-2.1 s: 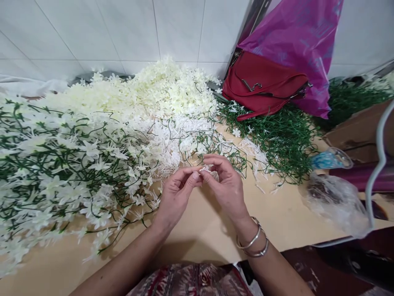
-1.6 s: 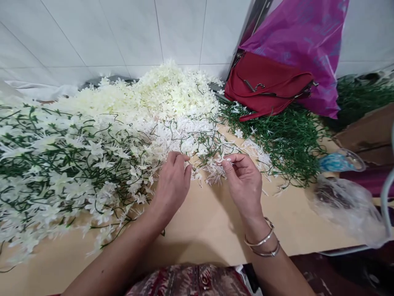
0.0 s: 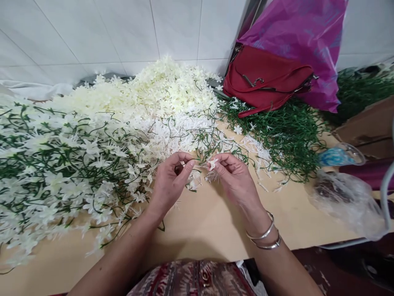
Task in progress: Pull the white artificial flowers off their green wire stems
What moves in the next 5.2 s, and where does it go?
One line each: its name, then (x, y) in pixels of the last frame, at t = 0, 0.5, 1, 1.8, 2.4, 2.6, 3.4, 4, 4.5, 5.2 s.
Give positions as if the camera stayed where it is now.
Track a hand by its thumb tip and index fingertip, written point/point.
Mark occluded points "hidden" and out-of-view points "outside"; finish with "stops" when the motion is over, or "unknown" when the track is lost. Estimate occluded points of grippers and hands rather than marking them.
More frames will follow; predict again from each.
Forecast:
green wire stem: (192, 177) (194, 184) (194, 185) (194, 188) (194, 188) (196, 188) (180, 185) (186, 194) (188, 193) (185, 178)
small white artificial flower: (212, 164) (208, 167) (202, 171) (198, 172) (200, 171) (201, 172) (207, 167) (194, 177) (196, 181) (194, 172)
left hand: (195, 162)/(193, 164) (197, 167)/(194, 170) (198, 171)/(197, 176) (199, 169)/(198, 176) (197, 168)/(198, 175) (198, 168)/(199, 175) (175, 154)/(177, 152) (188, 179)/(188, 179) (188, 181)/(190, 184) (169, 177)/(179, 169)
right hand: (211, 163)/(211, 162) (208, 167)/(208, 166) (200, 170)/(204, 171) (197, 171)/(201, 172) (200, 170)/(202, 171) (199, 170)/(201, 172) (212, 160)/(210, 160) (193, 179)/(194, 175) (193, 180)/(196, 178) (195, 185)/(192, 191)

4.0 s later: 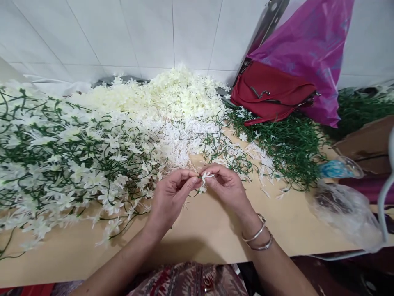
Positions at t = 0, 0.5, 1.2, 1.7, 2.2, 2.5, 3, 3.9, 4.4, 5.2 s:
green wire stem: (195, 192) (196, 193) (193, 178) (196, 184) (195, 212) (190, 202) stops
small white artificial flower: (204, 177) (206, 181) (201, 173) (208, 177) (205, 167) (198, 166) (198, 170) stops
left hand: (199, 178)/(199, 178) (199, 180)/(200, 183) (181, 175)/(191, 168) (189, 172)/(189, 167) (201, 196)/(208, 194) (197, 170)/(198, 163) (196, 167)/(198, 167) (197, 168)/(195, 165) (194, 168)/(193, 165) (191, 172)/(192, 173)
right hand: (204, 178)/(203, 175) (204, 179)/(206, 178) (201, 186)/(199, 191) (212, 187)/(210, 188) (208, 166)/(208, 170) (202, 164)/(202, 168) (199, 166)/(201, 169) (200, 168)/(203, 175) (201, 168)/(205, 170) (209, 156)/(205, 154)

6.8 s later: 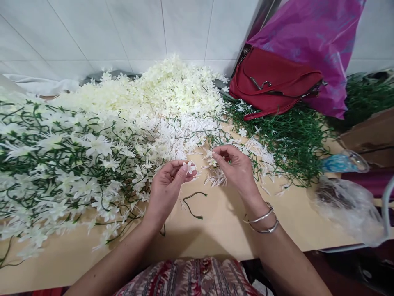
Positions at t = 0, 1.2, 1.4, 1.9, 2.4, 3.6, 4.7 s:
green wire stem: (188, 202) (188, 202) (188, 202) (197, 206) (193, 189) (187, 198) (187, 193)
small white artificial flower: (190, 168) (201, 163) (203, 166) (218, 154) (209, 165) (193, 174) (194, 173)
left hand: (191, 165)/(187, 165) (201, 164)/(202, 166) (200, 168)/(203, 167) (202, 193)/(206, 191) (193, 174)/(193, 169) (189, 176)/(192, 180) (191, 177)/(193, 177)
right hand: (216, 155)/(213, 155) (204, 166)/(203, 174) (201, 165)/(203, 159) (219, 153)/(224, 154) (209, 164)/(210, 163) (190, 175)/(195, 177) (191, 173)/(196, 174)

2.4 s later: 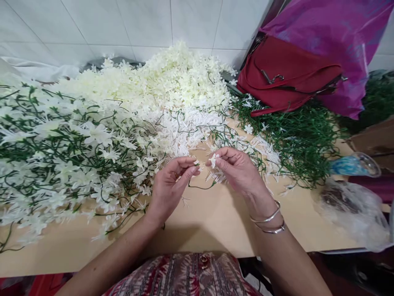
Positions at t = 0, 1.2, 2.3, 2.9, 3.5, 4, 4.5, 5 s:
green wire stem: (195, 184) (188, 193) (188, 189) (188, 185) (192, 190) (200, 204) (191, 199) (191, 199)
small white artificial flower: (214, 160) (196, 169) (198, 169) (197, 164) (200, 171) (211, 196) (214, 199) (214, 199)
left hand: (196, 169)/(195, 164) (191, 171)/(193, 176) (193, 172)/(194, 172) (192, 165)/(193, 166) (195, 170)/(197, 171) (206, 192)/(210, 194) (190, 146)/(194, 145) (195, 136)/(196, 138)
right hand: (213, 159)/(214, 159) (192, 170)/(198, 172) (194, 168)/(199, 170) (204, 159)/(204, 158) (199, 170)/(201, 169) (208, 152)/(207, 151) (214, 147)/(210, 151) (220, 145)/(219, 145)

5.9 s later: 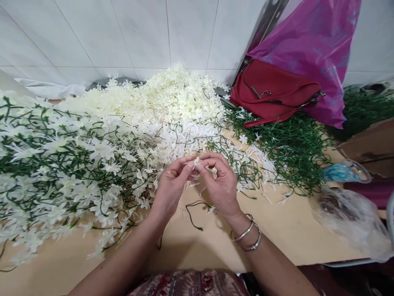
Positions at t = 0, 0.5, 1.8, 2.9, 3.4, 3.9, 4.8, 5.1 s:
left hand: (197, 162)/(198, 161) (195, 164)/(196, 161) (197, 166)/(199, 162) (192, 163)/(191, 166) (196, 165)/(195, 168) (199, 166)/(196, 167) (199, 167)/(201, 163) (197, 166)/(200, 164)

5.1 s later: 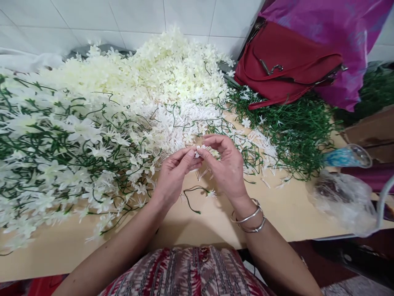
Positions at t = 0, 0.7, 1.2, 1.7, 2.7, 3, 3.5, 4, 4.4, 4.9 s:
green wire stem: (188, 195) (188, 195) (188, 195) (188, 195) (199, 184) (188, 179) (186, 183) (187, 182) (185, 185) (187, 187)
small white artificial flower: (212, 193) (212, 193) (212, 193) (212, 193) (224, 189) (204, 178) (199, 186) (200, 181) (197, 185) (199, 187)
small white artificial flower: (199, 151) (199, 149) (197, 149) (204, 149) (211, 148) (195, 161) (191, 164) stops
left hand: (197, 150)/(199, 148) (198, 152)/(197, 151) (195, 152)/(196, 151) (193, 154)/(194, 149) (200, 181)/(201, 180) (186, 160)/(185, 164) (188, 163)/(186, 165) stops
right hand: (201, 148)/(203, 146) (202, 147)/(205, 149) (200, 151)/(199, 149) (209, 148)/(211, 149) (209, 145)/(213, 148) (195, 160)/(196, 162) (189, 163)/(193, 165) stops

